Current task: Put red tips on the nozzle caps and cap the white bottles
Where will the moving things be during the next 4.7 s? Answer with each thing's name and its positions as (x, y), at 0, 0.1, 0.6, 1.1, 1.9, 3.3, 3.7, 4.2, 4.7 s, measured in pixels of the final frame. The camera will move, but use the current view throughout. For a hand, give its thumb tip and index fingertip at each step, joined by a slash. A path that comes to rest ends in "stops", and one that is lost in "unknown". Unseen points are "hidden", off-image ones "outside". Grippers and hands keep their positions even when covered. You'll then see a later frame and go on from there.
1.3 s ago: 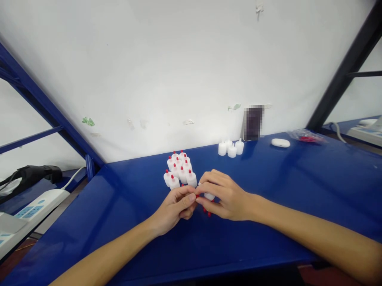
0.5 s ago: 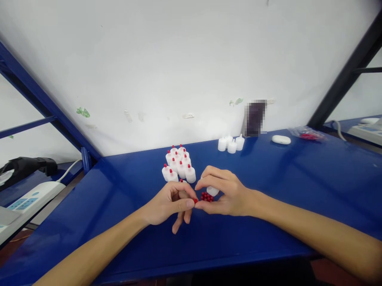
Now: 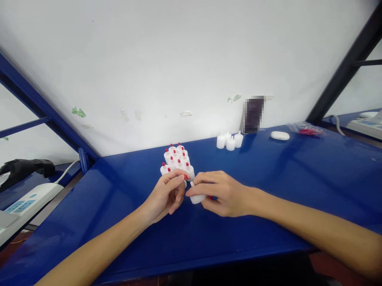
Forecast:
white nozzle cap: (197, 197) (195, 197) (196, 197) (198, 197) (197, 210) (203, 165) (205, 168) (204, 170) (202, 189)
small red tip: (185, 176) (187, 178) (190, 183) (194, 184) (192, 196) hidden hidden (188, 190) (188, 188)
left hand: (185, 174)/(188, 180) (186, 175)/(189, 181) (190, 182)/(193, 188) (192, 188)/(199, 185) (201, 219)/(193, 203) (187, 197)/(196, 184) (188, 195)/(190, 189) (186, 192)/(185, 192) (189, 193)/(188, 196)
right hand: (204, 194)/(189, 199) (202, 194)/(189, 197) (202, 193)/(200, 194) (203, 195)/(185, 183) (199, 208)/(189, 196) (200, 174)/(198, 163) (218, 170)/(203, 165) (204, 180)/(200, 167) (198, 201)/(201, 188)

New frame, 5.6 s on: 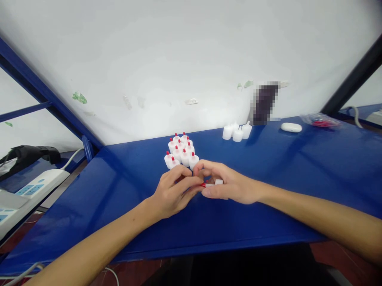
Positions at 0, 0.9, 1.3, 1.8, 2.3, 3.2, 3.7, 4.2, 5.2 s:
white nozzle cap: (218, 183) (223, 196) (224, 192) (208, 185) (176, 168) (186, 170) stops
small red tip: (203, 185) hidden hidden hidden (181, 163) (183, 164) stops
white nozzle cap: hidden hidden hidden hidden hidden (239, 133) (225, 136) (214, 153) (219, 149)
left hand: (198, 186)/(201, 182) (200, 192)/(202, 193) (199, 191)/(202, 193) (196, 186)/(200, 184) (177, 162)/(180, 161) (184, 172)/(188, 170) (204, 204)/(206, 208) (208, 200)/(214, 197) (206, 200)/(210, 199)
right hand: (201, 196)/(198, 183) (207, 199)/(219, 193) (209, 194)/(223, 190) (200, 190)/(193, 173) (228, 134)/(227, 131) (238, 132)/(236, 128) (224, 141)/(222, 134) (213, 154)/(211, 154) (215, 144)/(217, 153)

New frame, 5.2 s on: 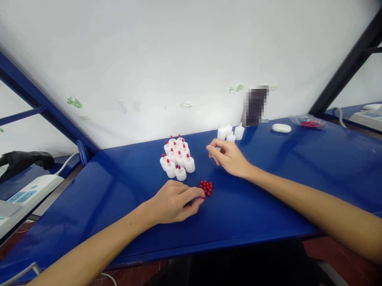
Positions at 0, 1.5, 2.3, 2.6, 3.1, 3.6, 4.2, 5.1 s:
white nozzle cap: (213, 151) (201, 164) (201, 169) (202, 169) (201, 167) (207, 167) (205, 166) (206, 160)
small red tip: hidden (192, 180) (198, 184) (198, 181) (198, 178) hidden hidden (204, 164)
left hand: (201, 201)/(204, 199) (190, 183)/(190, 183) (194, 185)/(196, 184) (190, 186)/(198, 182) (186, 187)/(196, 184) (186, 188)/(196, 188) (186, 189)/(196, 190) (179, 177)/(185, 172)
right hand: (208, 146)/(211, 154) (198, 168)/(191, 166) (193, 193)/(199, 190) (192, 188)/(202, 190) (195, 183)/(191, 169) (195, 176)/(198, 171) (197, 173)/(199, 171) (202, 166)/(197, 155)

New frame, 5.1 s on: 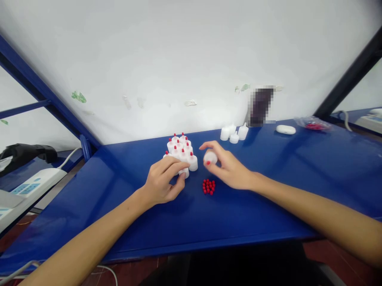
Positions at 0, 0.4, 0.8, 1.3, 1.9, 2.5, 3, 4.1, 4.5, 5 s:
white nozzle cap: (210, 159) (195, 173) (182, 164) stops
small red tip: (208, 163) (189, 171) (181, 159) stops
white nozzle cap: hidden hidden hidden (241, 131) (235, 132) (209, 161) (210, 159) (204, 177) stops
small red tip: hidden hidden hidden hidden hidden hidden (202, 189) (197, 179) (199, 181) (199, 185)
left hand: (182, 174)/(189, 169) (191, 179)/(193, 174) (179, 161)/(179, 158) (184, 181)/(197, 178) (201, 194)/(207, 191) (200, 199)/(202, 198) (201, 191)/(200, 188) (195, 183)/(195, 181) (198, 187)/(200, 184) (199, 190)/(201, 186)
right hand: (205, 165)/(201, 153) (196, 181)/(191, 169) (235, 132)/(232, 132) (238, 133)/(238, 129) (234, 133)/(232, 132) (209, 161)/(208, 157) (205, 165)/(202, 162) (199, 182)/(196, 177) (197, 181)/(193, 173) (197, 184)/(195, 179)

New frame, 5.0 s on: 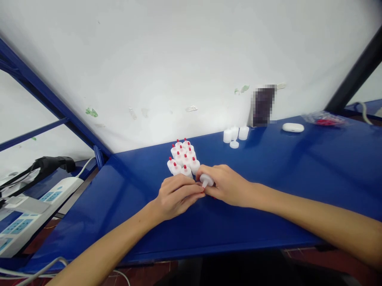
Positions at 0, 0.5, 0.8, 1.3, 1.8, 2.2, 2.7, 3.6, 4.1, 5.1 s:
white nozzle cap: (207, 180) (209, 186) (209, 185) (221, 185) (214, 164) (207, 170) (206, 170) (197, 175) stops
small red tip: (202, 189) (202, 192) (202, 192) (214, 191) (210, 178) (207, 171) (205, 165) (196, 170) stops
white nozzle cap: (234, 144) (234, 144) (234, 144) (234, 144) (234, 144) (234, 144) (234, 144) (229, 148) (226, 149) (210, 169)
left hand: (201, 194)/(203, 191) (203, 197)/(202, 191) (199, 196)/(202, 192) (195, 191)/(203, 186) (195, 196)/(203, 197) (198, 195)/(203, 196) (198, 194)/(200, 194) (196, 190)/(200, 190) (191, 184)/(194, 187) (203, 201)/(200, 201)
right hand: (200, 188)/(199, 183) (199, 195)/(203, 188) (198, 205)/(206, 190) (207, 192)/(220, 190) (206, 157)/(214, 168) (205, 162)/(210, 160) (207, 169)/(207, 166) (232, 144)/(237, 146) (228, 148)/(230, 148) (209, 175)/(210, 166)

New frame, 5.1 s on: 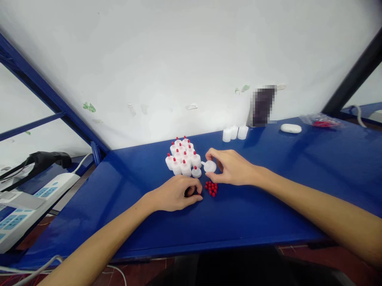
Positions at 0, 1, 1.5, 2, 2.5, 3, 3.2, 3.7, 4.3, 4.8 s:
white nozzle cap: (209, 166) (209, 177) (208, 180) (206, 181) (207, 186) (222, 184) (225, 181) (208, 170) (214, 167) (218, 166)
small red tip: hidden (198, 181) (199, 185) (201, 189) (203, 194) (221, 193) (224, 189) hidden hidden (223, 173)
left hand: (201, 199)/(198, 198) (197, 184)/(199, 182) (199, 186)/(202, 185) (204, 194)/(206, 191) (203, 196)/(205, 190) (196, 188)/(204, 184) (195, 188)/(204, 187) (194, 183)/(201, 176) (188, 163)/(190, 161) (192, 174)/(195, 173)
right hand: (208, 173)/(209, 164) (203, 185)/(207, 179) (202, 182)/(206, 180) (207, 183)/(202, 186) (204, 204)/(205, 192) (213, 194)/(219, 190) (216, 191)/(222, 189) (198, 180)/(202, 175) (232, 132)/(233, 135) (220, 159)/(218, 156)

